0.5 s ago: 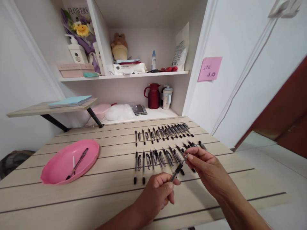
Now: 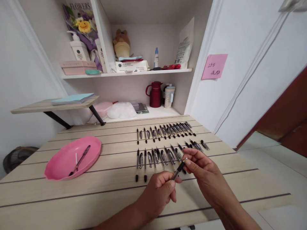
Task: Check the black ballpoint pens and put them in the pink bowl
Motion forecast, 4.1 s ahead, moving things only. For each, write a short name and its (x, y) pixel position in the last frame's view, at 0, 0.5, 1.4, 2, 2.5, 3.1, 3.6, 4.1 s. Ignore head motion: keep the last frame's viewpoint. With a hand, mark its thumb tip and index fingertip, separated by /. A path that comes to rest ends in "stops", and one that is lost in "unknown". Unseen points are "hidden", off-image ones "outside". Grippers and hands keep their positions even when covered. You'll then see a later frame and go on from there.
clear and black pen cap: (205, 145) (205, 145) (205, 145) (205, 145) (205, 145) (204, 143) (188, 146) (183, 150)
small silver pen tip: (185, 159) (186, 160) (186, 161) (186, 160) (183, 160) (180, 159) (179, 158) hidden
right hand: (187, 159)/(184, 150) (187, 162)/(182, 153) (189, 160)/(182, 159) (184, 163)/(180, 161) (182, 164)/(179, 163) (203, 142)/(205, 143) (188, 146)/(185, 140) (182, 151)/(181, 146)

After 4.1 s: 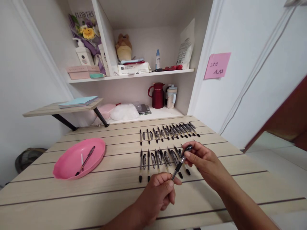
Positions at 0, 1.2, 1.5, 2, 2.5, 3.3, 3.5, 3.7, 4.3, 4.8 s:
black ballpoint pen: (174, 175) (171, 175) (174, 183) (122, 156) (81, 160) stops
black ballpoint pen: (204, 153) (204, 153) (204, 153) (204, 153) (204, 153) (204, 153) (204, 153) (204, 153) (180, 156) (164, 158)
clear and black pen cap: (186, 151) (178, 161) (181, 171) (130, 149) (87, 153) (88, 151) stops
left hand: (175, 182)/(179, 184) (173, 182)/(178, 183) (174, 188)/(179, 190) (118, 164)/(121, 160) (82, 158)/(82, 164) (117, 164)/(121, 158) (120, 164)/(123, 159) (123, 162)/(126, 158) (177, 159)/(177, 157) (165, 161)/(168, 170)
right hand: (186, 152)/(184, 147) (175, 163)/(175, 159) (178, 173)/(176, 171) (197, 196)/(195, 195) (198, 203)/(194, 195) (212, 192)/(208, 198) (214, 192)/(209, 197) (212, 165)/(213, 166) (193, 170)/(190, 170) (209, 152)/(210, 146)

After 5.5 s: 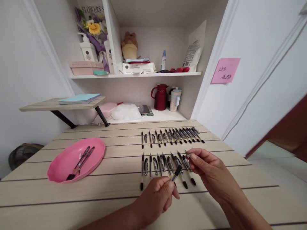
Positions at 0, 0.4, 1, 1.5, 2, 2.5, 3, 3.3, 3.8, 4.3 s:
black ballpoint pen: (174, 178) (174, 179) (174, 180) (170, 172) (168, 171) (168, 171) (171, 176) (171, 175) (171, 177) (172, 177)
small silver pen tip: (187, 154) (183, 164) (184, 164) (199, 166) (214, 169) stops
left hand: (172, 181)/(177, 198) (172, 183)/(177, 200) (174, 184)/(175, 200) (170, 178)/(171, 192) (166, 176)/(170, 191) (166, 175)/(169, 190) (170, 179)/(173, 197) (170, 179)/(172, 195) (170, 179)/(172, 196) (172, 181)/(173, 197)
right hand: (190, 156)/(187, 154) (184, 162)/(182, 163) (183, 165)/(182, 164) (193, 150)/(185, 147) (209, 152)/(208, 153) (205, 150)/(207, 154) (177, 159)/(171, 159) (180, 158)/(173, 157) (178, 161)/(176, 162) (180, 163)/(177, 163)

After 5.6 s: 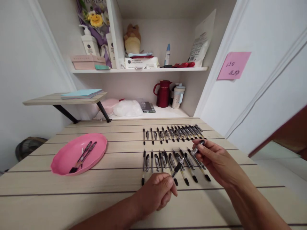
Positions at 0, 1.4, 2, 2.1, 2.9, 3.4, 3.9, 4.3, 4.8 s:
black ballpoint pen: (174, 174) (170, 174) (77, 139) (76, 145) (78, 151) (80, 155) stops
black ballpoint pen: (200, 165) (200, 165) (200, 165) (200, 165) (208, 164) (175, 165) (172, 172) (179, 188) (178, 191)
clear and black pen cap: (198, 147) (178, 162) (84, 132) (81, 140) (84, 143) (87, 146) stops
small silver pen tip: (217, 167) (217, 167) (217, 167) (217, 167) (217, 167) (217, 167) (220, 165) (199, 169) (193, 172)
left hand: (173, 178)/(175, 194) (170, 177)/(177, 186) (81, 142)/(79, 145) (80, 147)/(74, 156) unknown
right hand: (199, 145)/(197, 142) (184, 161)/(179, 155) (222, 167)/(220, 167) (221, 169)/(221, 171) (214, 174)/(219, 182) (186, 181)/(187, 190) (218, 165)/(219, 163) (201, 169)/(199, 169) (193, 175)/(188, 167)

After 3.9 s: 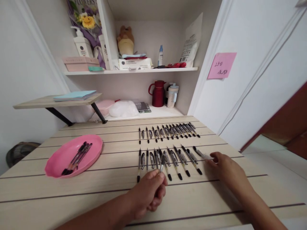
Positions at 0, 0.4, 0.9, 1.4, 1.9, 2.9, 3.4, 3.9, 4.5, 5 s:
black ballpoint pen: (162, 166) (169, 180) (168, 182) (169, 183) (169, 183) (168, 183) (170, 182) (170, 182) (168, 178) (170, 178)
small silver pen tip: (212, 159) (191, 163) (185, 166) (184, 169) (184, 171) (183, 169) (183, 169) (181, 168) (179, 166) (179, 165)
left hand: (165, 173)/(165, 183) (169, 186)/(169, 198) (170, 188)/(169, 199) (171, 189)/(170, 200) (171, 189)/(170, 199) (170, 188)/(169, 197) (170, 188)/(170, 198) (170, 188)/(170, 196) (169, 185)/(168, 194) (169, 184)/(167, 193)
right hand: (210, 160)/(211, 158) (192, 163)/(191, 163) (185, 169)/(180, 162) (183, 172)/(182, 169) (182, 174)/(183, 176) (180, 172)/(179, 171) (183, 170)/(177, 166) (180, 171)/(176, 168) (184, 165)/(178, 161) (200, 150)/(199, 146)

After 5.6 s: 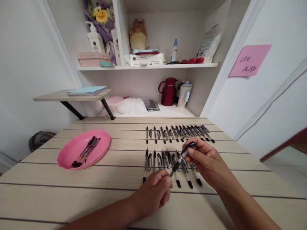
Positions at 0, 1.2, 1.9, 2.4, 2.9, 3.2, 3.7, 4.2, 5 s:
black ballpoint pen: (173, 172) (168, 170) (87, 148) (87, 151) stops
black ballpoint pen: (194, 171) (194, 171) (194, 171) (194, 171) (194, 171) (194, 171) (214, 166) (191, 166) (150, 156)
clear and black pen cap: (187, 149) (175, 158) (92, 142) hidden hidden hidden hidden hidden hidden
left hand: (170, 177)/(170, 188) (169, 174)/(176, 173) (87, 150)/(88, 150) (146, 153)/(150, 151) (170, 177)/(173, 179) (168, 177)/(171, 179) (168, 179)/(172, 181) (172, 173)/(174, 165) (161, 163)/(164, 170)
right hand: (188, 149)/(186, 146) (179, 160)/(174, 150) unknown

